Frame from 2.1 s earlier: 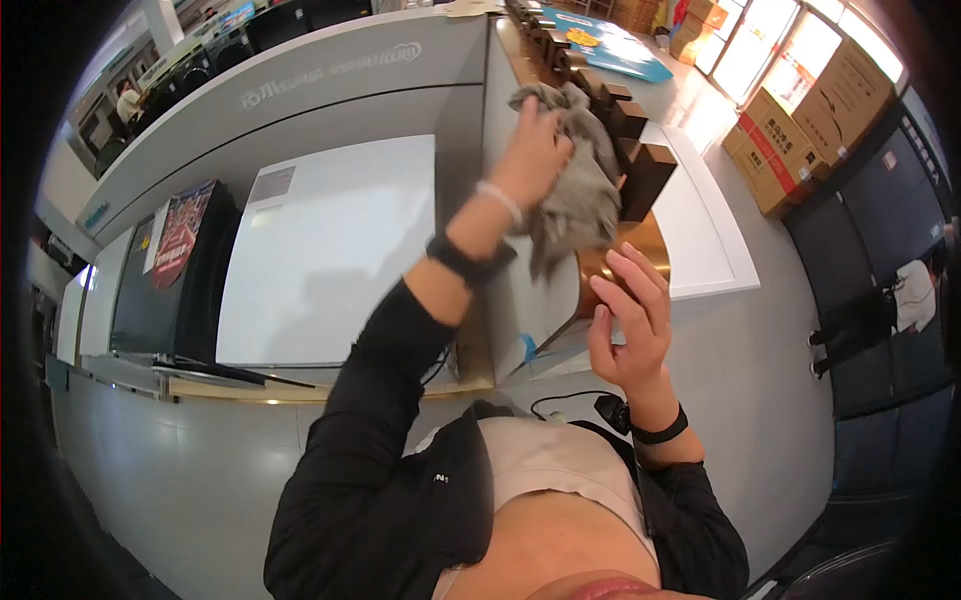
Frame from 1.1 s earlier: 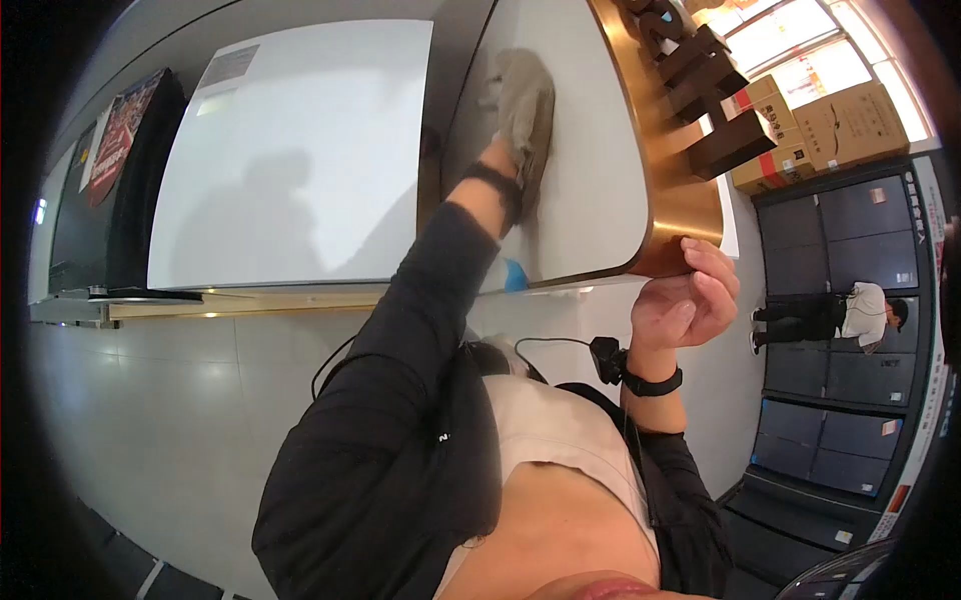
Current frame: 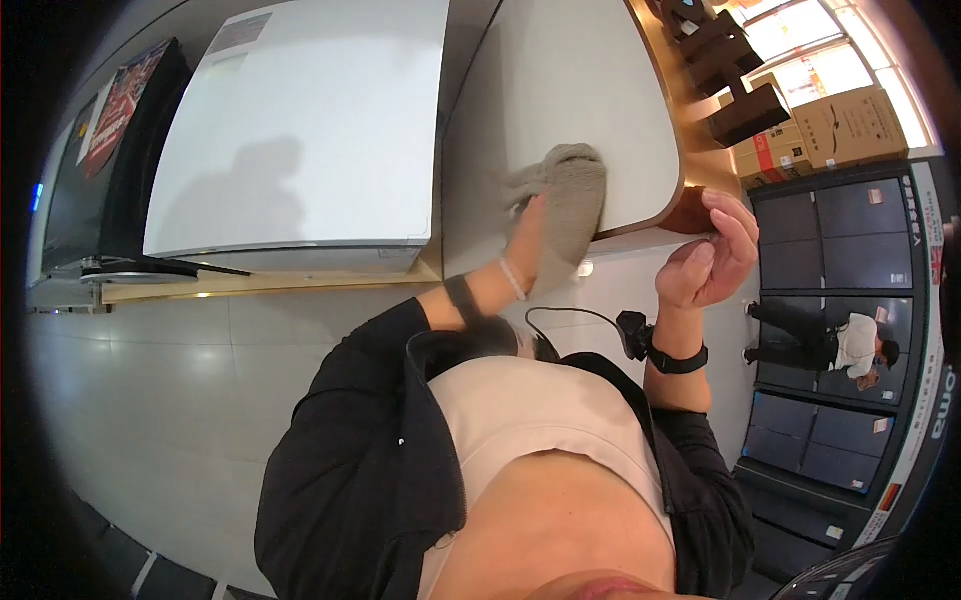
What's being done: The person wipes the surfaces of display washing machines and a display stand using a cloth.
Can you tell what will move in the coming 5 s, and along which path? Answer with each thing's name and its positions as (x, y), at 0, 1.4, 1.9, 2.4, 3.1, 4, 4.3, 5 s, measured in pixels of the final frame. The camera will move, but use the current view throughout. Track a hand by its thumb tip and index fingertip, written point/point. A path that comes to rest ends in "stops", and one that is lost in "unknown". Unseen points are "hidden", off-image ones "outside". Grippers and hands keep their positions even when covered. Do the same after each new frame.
gray cleaning cloth: (566, 202) (566, 232) (667, 226) (619, 194) (524, 188) (609, 133) (608, 198) (609, 355)
left hand: (591, 235)/(597, 199) (587, 259)/(588, 229) (622, 239)/(633, 204) (571, 241)/(583, 208) (526, 206)/(537, 200) (599, 192)/(630, 158) (622, 254)/(641, 222) (600, 366)/(602, 321)
right hand: (705, 243)/(717, 207) (576, 292)/(563, 252) (760, 208)/(786, 198) (619, 212)/(641, 171) (593, 260)/(569, 239) (703, 245)/(733, 224) (680, 267)/(701, 246) (609, 364)/(617, 322)

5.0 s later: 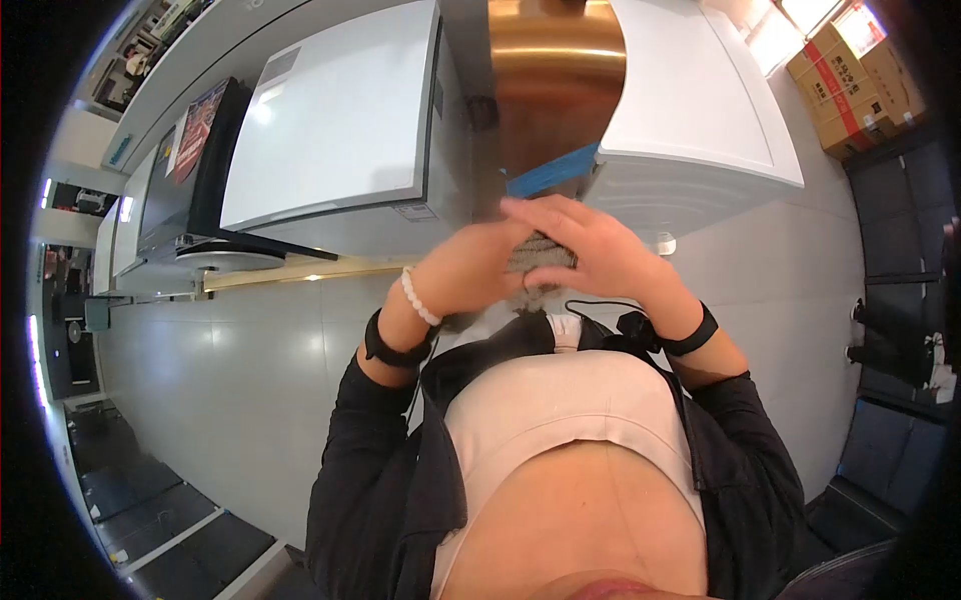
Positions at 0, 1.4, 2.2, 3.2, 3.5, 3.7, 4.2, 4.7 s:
gray cleaning cloth: (538, 262) (547, 193) (547, 169) (552, 160) (585, 69) (558, 119) (578, 62) (565, 43)
left hand: (539, 281)/(541, 231) (517, 215)/(541, 198) (530, 197)/(533, 171) (523, 187)/(534, 160) (549, 67)/(558, 15) (533, 153)/(535, 113) (565, 43)/outside (568, 102)/(546, 40)
right hand: (536, 272)/(506, 208) (574, 216)/(554, 205) (574, 198)/(548, 181) (598, 185)/(574, 173) (624, 71)/(600, 27) (605, 154)/(580, 130) (612, 63)/(590, 7) (596, 99)/(580, 56)

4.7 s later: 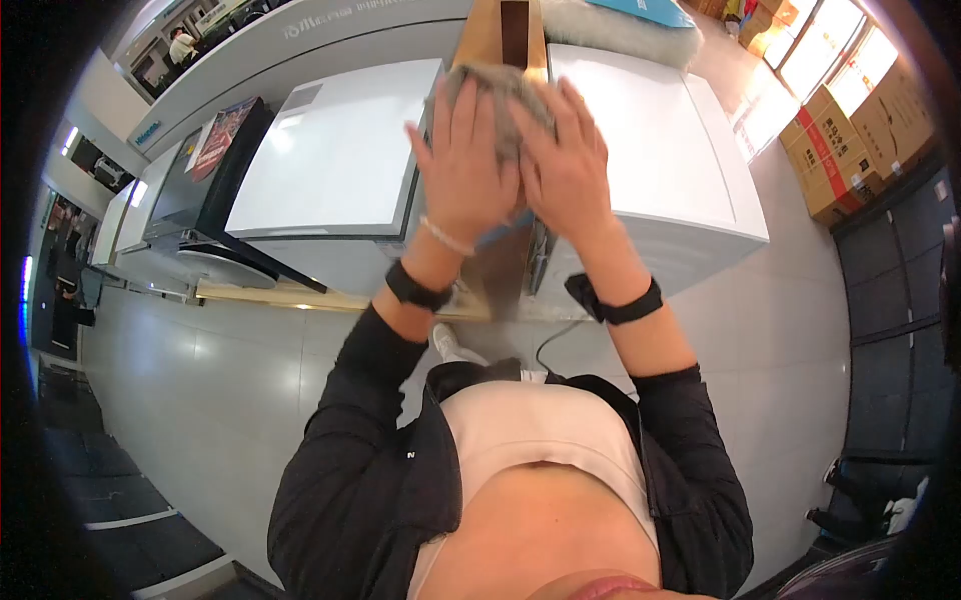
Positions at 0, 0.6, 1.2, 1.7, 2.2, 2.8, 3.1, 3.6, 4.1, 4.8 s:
gray cleaning cloth: (502, 102) (501, 160) (506, 130) (506, 97) (486, 154) (486, 98) (488, 93) (479, 142) (487, 102) (496, 101)
left hand: (505, 151)/(488, 100) (485, 194)/(479, 156) (493, 179)/(486, 134) (514, 126)/(492, 73) (499, 209)/(485, 166) (501, 62)/(493, 52) (461, 77)/(461, 43) (496, 203)/(493, 151) (502, 129)/(467, 63) (513, 134)/(490, 74)
right hand: (523, 147)/(510, 111) (547, 195)/(514, 171) (521, 181)/(512, 143) (531, 106)/(517, 73) (533, 193)/(510, 169) (492, 112)/(453, 46) (509, 143)/(494, 83) (516, 195)/(494, 164) (507, 145)/(502, 98) (534, 127)/(512, 88)

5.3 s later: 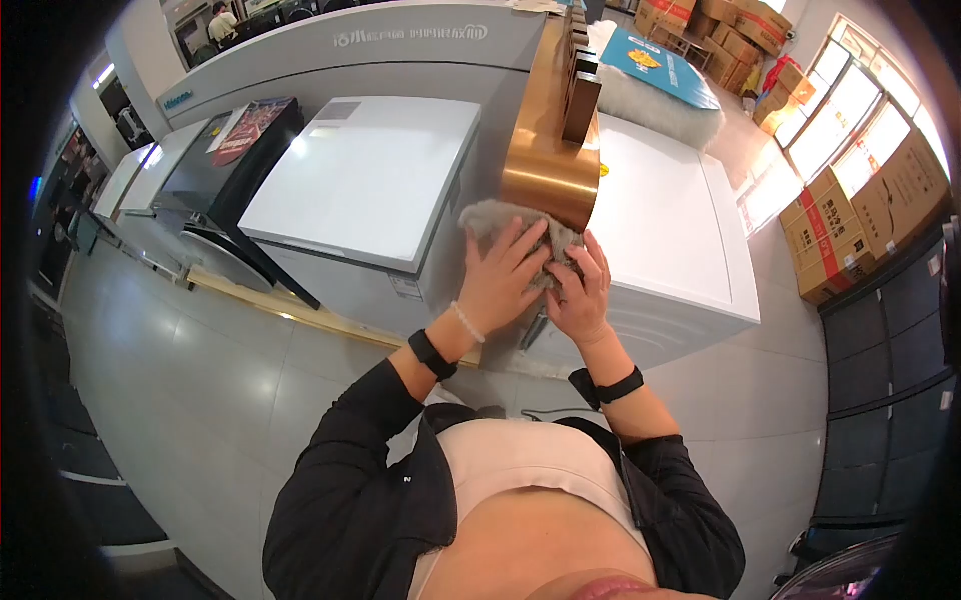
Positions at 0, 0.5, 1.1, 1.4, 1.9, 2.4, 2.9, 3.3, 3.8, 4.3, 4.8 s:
gray cleaning cloth: (526, 235) (558, 180) (529, 197) (563, 176) (532, 241) (550, 196) (532, 185) (542, 233) (532, 160) (521, 254) (643, 287)
left hand: (539, 287)/(546, 248) (553, 191)/(550, 136) (534, 243)/(528, 187) (588, 208)/(583, 150) (537, 283)/(551, 254) (540, 229)/(539, 186) (540, 216)/(536, 165) (528, 275)/(518, 226) (565, 216)/(574, 161) (527, 290)/(548, 260) (611, 282)/(628, 274)
right hand: (558, 280)/(550, 265) (588, 202)/(586, 152) (561, 235)/(545, 204) (608, 206)/(610, 162) (546, 282)/(567, 243) (548, 235)/(561, 192) (554, 212)/(547, 172) (535, 272)/(526, 240) (580, 202)/(581, 162) (566, 284)/(559, 264) (671, 297)/(666, 278)

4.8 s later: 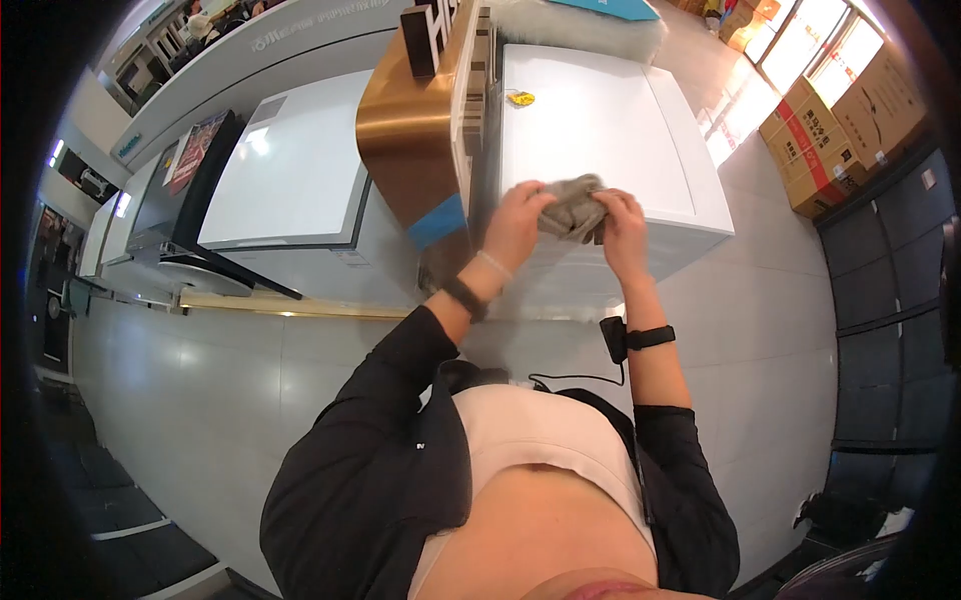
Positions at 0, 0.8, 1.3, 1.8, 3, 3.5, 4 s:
gray cleaning cloth: (572, 208) (552, 186) (572, 202) (456, 160) (648, 207) (699, 218) (587, 203)
left hand: (533, 210)/(549, 197) (542, 215)/(558, 186) (565, 222)/(562, 193) (468, 220)/(464, 179) (650, 245)/(648, 201) (691, 239)/(707, 214) (570, 229)/(587, 205)
right hand: (610, 215)/(598, 194) (560, 224)/(562, 201) (588, 217)/(577, 196) (478, 198)/(455, 165) (654, 242)/(649, 213) (696, 249)/(699, 220) (609, 233)/(588, 214)

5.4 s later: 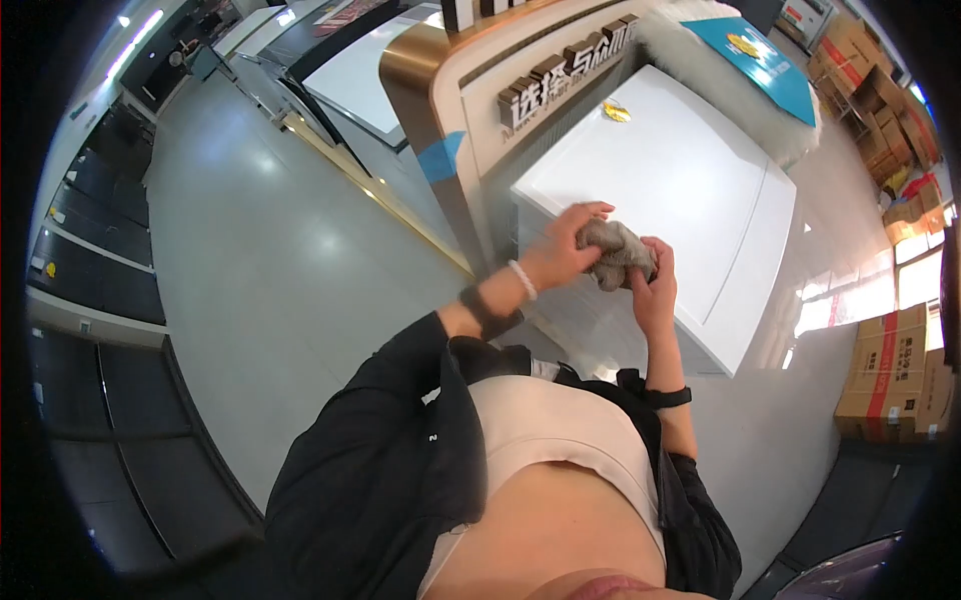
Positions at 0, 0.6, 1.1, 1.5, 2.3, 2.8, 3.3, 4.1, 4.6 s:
gray cleaning cloth: (616, 252) (425, 43) (429, 95) (417, 49) (421, 66) (460, 179) (448, 150) (443, 133) (424, 80)
left hand: (595, 248)/(612, 214) (401, 53)/(423, 29) (402, 114)/(404, 93) (402, 64)/(412, 33) (396, 88)/(396, 42) (427, 190)/(436, 161) (425, 170)/(422, 132) (417, 151)/(413, 103) (408, 115)/(418, 69)
right hand: (636, 266)/(641, 242) (437, 69)/(424, 35) (419, 145)/(408, 118) (413, 93)/(425, 48) (407, 117)/(401, 66) (445, 201)/(436, 172) (451, 182)/(439, 158) (441, 167)/(424, 143) (416, 125)/(443, 75)

